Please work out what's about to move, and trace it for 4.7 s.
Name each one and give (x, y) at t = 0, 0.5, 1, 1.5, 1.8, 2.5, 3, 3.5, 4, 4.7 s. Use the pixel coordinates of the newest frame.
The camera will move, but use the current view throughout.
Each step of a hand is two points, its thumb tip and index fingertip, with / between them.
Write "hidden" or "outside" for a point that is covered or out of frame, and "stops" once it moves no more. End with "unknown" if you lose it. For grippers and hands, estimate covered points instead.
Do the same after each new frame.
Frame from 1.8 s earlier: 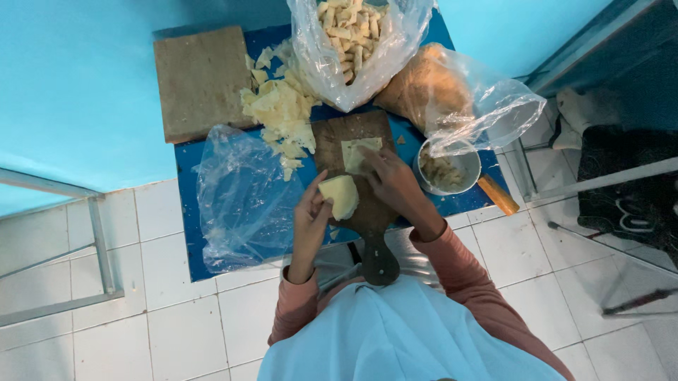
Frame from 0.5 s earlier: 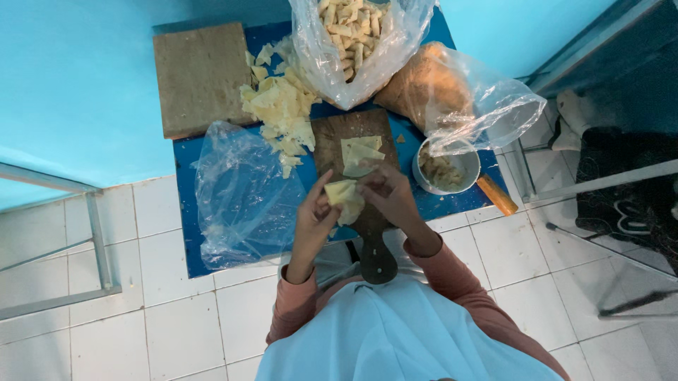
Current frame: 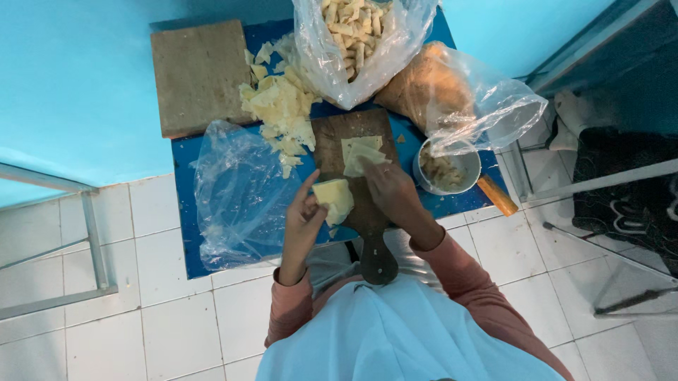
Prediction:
stack of yellow pastry wrappers: (334, 199) (335, 199) (335, 202) (329, 202) (337, 204) (330, 203) (336, 202) (330, 205) (327, 197) (316, 195)
thin square pastry wrapper: hidden (343, 200) (378, 170) (369, 184) hidden hidden hidden (369, 187) stops
thin square pastry wrapper: hidden hidden hidden hidden hidden hidden (344, 208) (391, 184) (383, 196) (383, 196)
left hand: (326, 207)/(316, 171) (329, 208)/(320, 173) (333, 210)/(318, 173) (323, 206)/(311, 173) (328, 207)/(323, 175) (319, 207)/(311, 172) (332, 209)/(319, 173) (324, 209)/(310, 173) (317, 195)/(295, 159) (360, 212)/(359, 186)
right hand: (371, 175)/(366, 156) (348, 215)/(352, 190) (397, 166)/(410, 145) (367, 202)/(366, 181) (354, 208)/(353, 181) (346, 212)/(333, 176) (355, 202)/(354, 177) (394, 189)/(390, 173) (400, 202)/(412, 177) (426, 201)/(438, 179)

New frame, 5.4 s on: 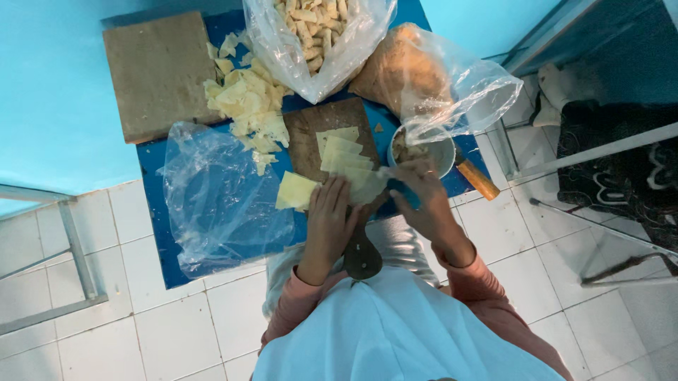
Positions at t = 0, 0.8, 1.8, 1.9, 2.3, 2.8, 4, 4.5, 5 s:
left hand: (358, 208)/(348, 181) (359, 206)/(353, 180) (364, 205)/(354, 180) (365, 204)/(354, 180) (363, 205)/(354, 180) (364, 203)/(354, 179) (357, 200)/(344, 173) (347, 184)/(338, 161) (349, 182)/(342, 163)
right hand: (392, 195)/(391, 171) (377, 187)/(364, 166) (373, 168)/(361, 142) (378, 183)/(363, 146) (368, 170)/(356, 145) (364, 160)/(348, 146) (409, 185)/(410, 171) (394, 183)/(397, 153) (365, 167)/(358, 147)

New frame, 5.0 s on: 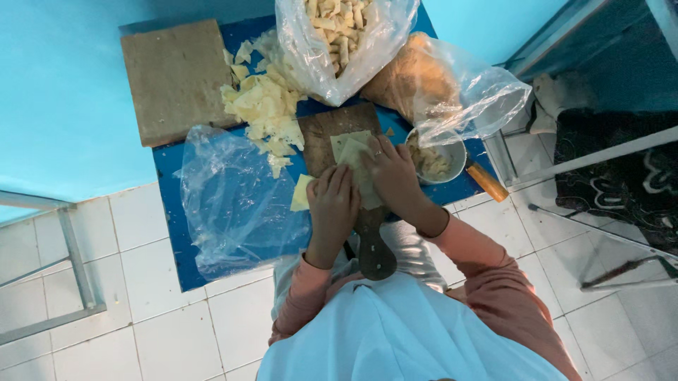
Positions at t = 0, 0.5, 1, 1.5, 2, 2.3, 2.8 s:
left hand: (355, 187)/(349, 169) (352, 186)/(346, 167) (348, 188)/(343, 168) (353, 185)/(344, 158) (354, 186)/(345, 160) (353, 187)/(344, 159) (344, 185)/(336, 159)
right hand: (371, 172)/(364, 152) (401, 176)/(401, 150) (421, 187)/(430, 169) (362, 161)/(355, 137) (367, 161)/(358, 141) (359, 153)/(348, 126) (417, 151)/(413, 137)

